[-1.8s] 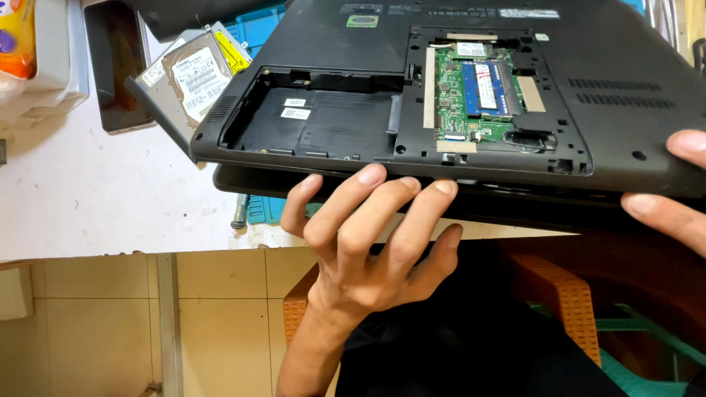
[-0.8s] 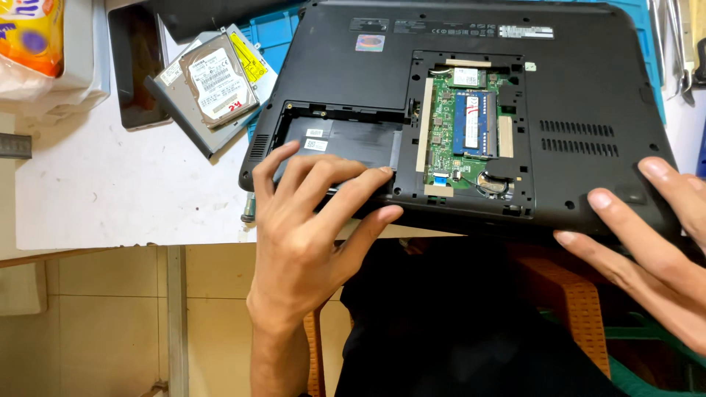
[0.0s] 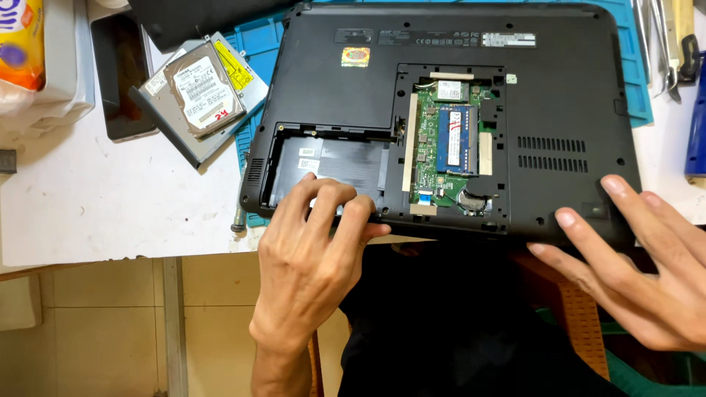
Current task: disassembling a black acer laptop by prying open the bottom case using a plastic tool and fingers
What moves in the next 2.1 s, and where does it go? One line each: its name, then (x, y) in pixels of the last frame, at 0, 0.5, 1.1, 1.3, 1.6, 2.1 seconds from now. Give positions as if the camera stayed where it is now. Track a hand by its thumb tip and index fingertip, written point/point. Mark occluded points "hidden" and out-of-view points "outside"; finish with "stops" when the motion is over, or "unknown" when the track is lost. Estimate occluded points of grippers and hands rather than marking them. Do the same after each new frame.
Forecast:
black Acer laptop: (441, 124) (445, 106) (440, 108) (441, 112) (443, 115) (426, 119)
left hand: (392, 220)/(361, 209) (397, 219)/(372, 207) (389, 210)/(371, 205) (392, 212)/(375, 208) (390, 216)/(373, 208) (357, 238)/(358, 231)
right hand: (592, 277)/(531, 249) (544, 280)/(516, 251) (415, 244)/(406, 197) (411, 241)/(404, 195) (413, 229)/(402, 196) (408, 230)/(410, 207)

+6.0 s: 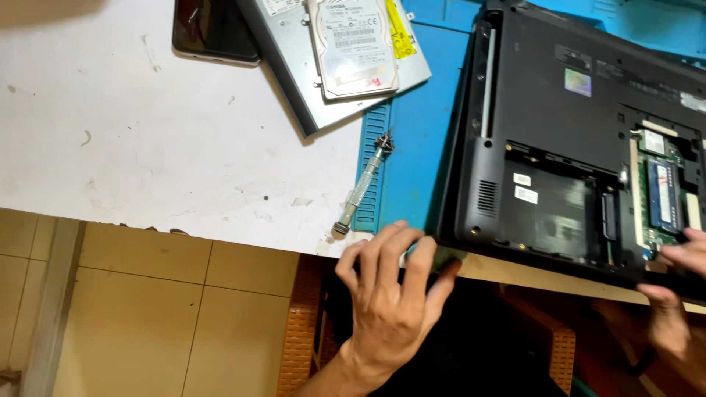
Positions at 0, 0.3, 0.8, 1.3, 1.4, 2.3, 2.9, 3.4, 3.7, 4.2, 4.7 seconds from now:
black Acer laptop: (629, 154) (628, 163) (639, 172) (640, 173) (639, 173) (627, 180) (634, 182) (632, 185) stops
light blue plastic pry tool: (419, 254) (456, 276) (540, 297) (532, 298) (522, 295) (503, 292) (499, 289) (498, 291) (495, 289) (488, 285) (509, 292)
left hand: (457, 256)/(430, 246) (466, 274)/(457, 276) (557, 284)/(545, 285) (544, 279)/(529, 282) (539, 277)/(524, 280) (519, 270)/(510, 277) (504, 273)/(494, 273) (498, 274)/(492, 275) (496, 271)/(490, 272) (488, 271)/(485, 274) (517, 274)/(507, 279)
right hand: (648, 302)/(652, 272) (615, 272)/(646, 239) (602, 270)/(614, 244) (609, 268)/(600, 251) (614, 267)/(595, 251) (589, 270)/(586, 252) (576, 271)/(586, 254) (571, 270)/(573, 253) stops

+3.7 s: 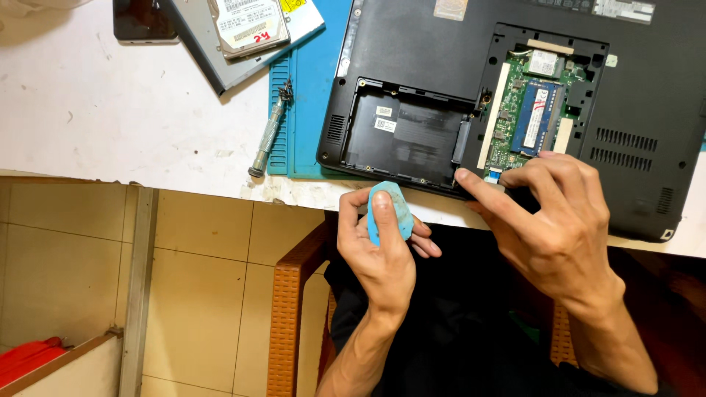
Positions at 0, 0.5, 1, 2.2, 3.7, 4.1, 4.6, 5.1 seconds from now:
black Acer laptop: (516, 86) (513, 85) (510, 86) (514, 88) (512, 88) (512, 87) (520, 79) (527, 66)
light blue plastic pry tool: (389, 214) (376, 209) (403, 216) (391, 213) (395, 214) (391, 212) (399, 213) (289, 166)
left hand: (380, 194)/(388, 199) (367, 192)/(378, 200) (401, 195)/(406, 205) (402, 197)/(415, 219) (397, 196)/(413, 210) (392, 196)/(408, 209) (409, 192)/(415, 205) (291, 145)/(268, 137)
right hand: (475, 191)/(465, 170) (470, 191)/(462, 171) (473, 186)/(463, 170) (469, 186)/(469, 170) (464, 190)/(465, 170) (461, 191)/(464, 169) (464, 196)/(466, 169) (476, 197)/(495, 148)

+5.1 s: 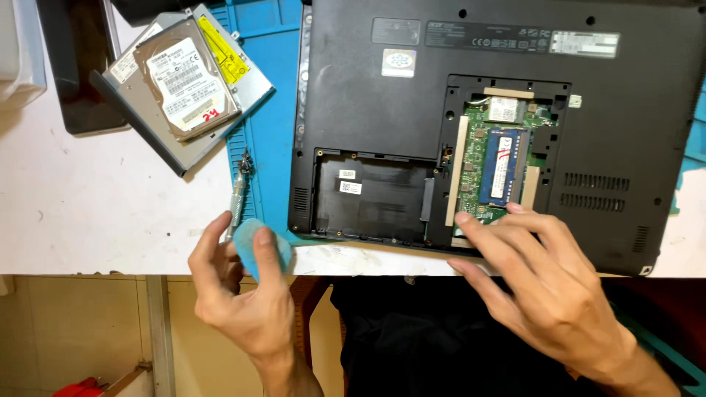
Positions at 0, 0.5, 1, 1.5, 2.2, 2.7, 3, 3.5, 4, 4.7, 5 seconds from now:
black Acer laptop: (485, 127) (437, 135) (404, 136) (410, 135) hidden hidden hidden (415, 190) (395, 201) (411, 178) (454, 151)
light blue plastic pry tool: (263, 250) (266, 218) (266, 217) (262, 220) (250, 229) (259, 222) (271, 231) (331, 264) (347, 262) (336, 259) (266, 233)
left hand: (260, 228)/(237, 225) (258, 205)/(248, 194) (231, 218)/(238, 202) (228, 223)/(237, 208) (222, 234)/(214, 227) (264, 243)/(217, 240) (254, 256)/(241, 249) (305, 266)/(311, 273) (319, 261)/(333, 270) (302, 251)/(319, 253) (242, 223)/(251, 219)
right hand: (453, 261)/(464, 216) (345, 199)/(306, 149) (312, 164)/(302, 136) (349, 156)/(321, 121) unknown

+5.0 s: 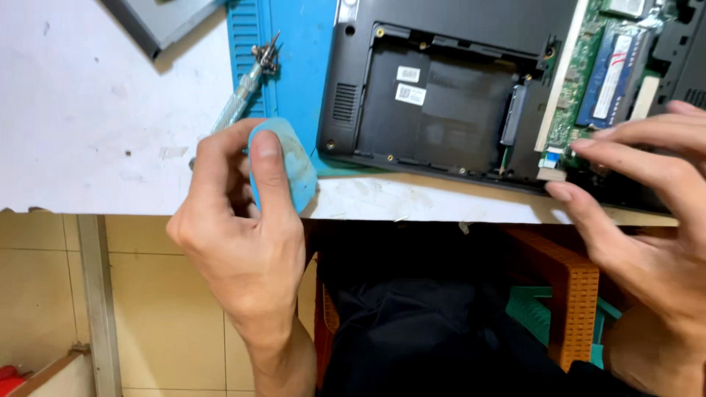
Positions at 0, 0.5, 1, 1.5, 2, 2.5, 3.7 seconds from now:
black Acer laptop: (546, 66) (583, 34) (594, 36) (592, 39) (606, 39) (642, 24) (560, 45)
light blue plastic pry tool: (284, 168) (295, 149) stops
left hand: (265, 137)/(271, 138) (298, 103)/(283, 98) (469, 177)/(443, 149) (487, 182)/(464, 176) (486, 181)/(470, 179) (506, 177)/(489, 181) (452, 228)/(452, 201)
right hand: (551, 184)/(582, 144) (593, 210)/(612, 183) (610, 208)/(627, 190) (694, 230)/outside outside outside (704, 210)/outside

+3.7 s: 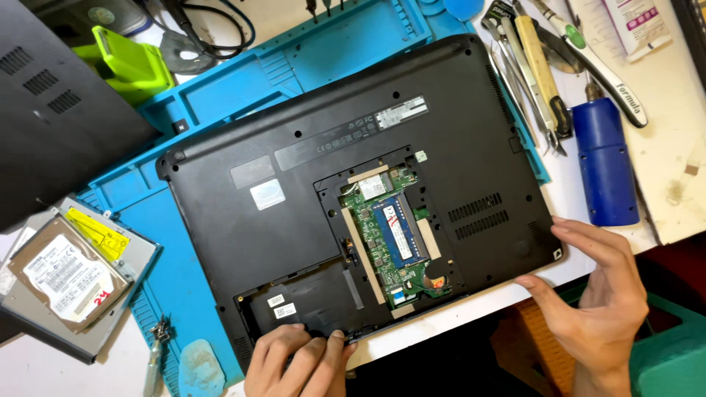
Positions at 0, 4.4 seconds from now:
left hand: (357, 354)/(345, 335) (160, 331)/(138, 344)
right hand: (519, 270)/(567, 234) (571, 120)/(578, 99)

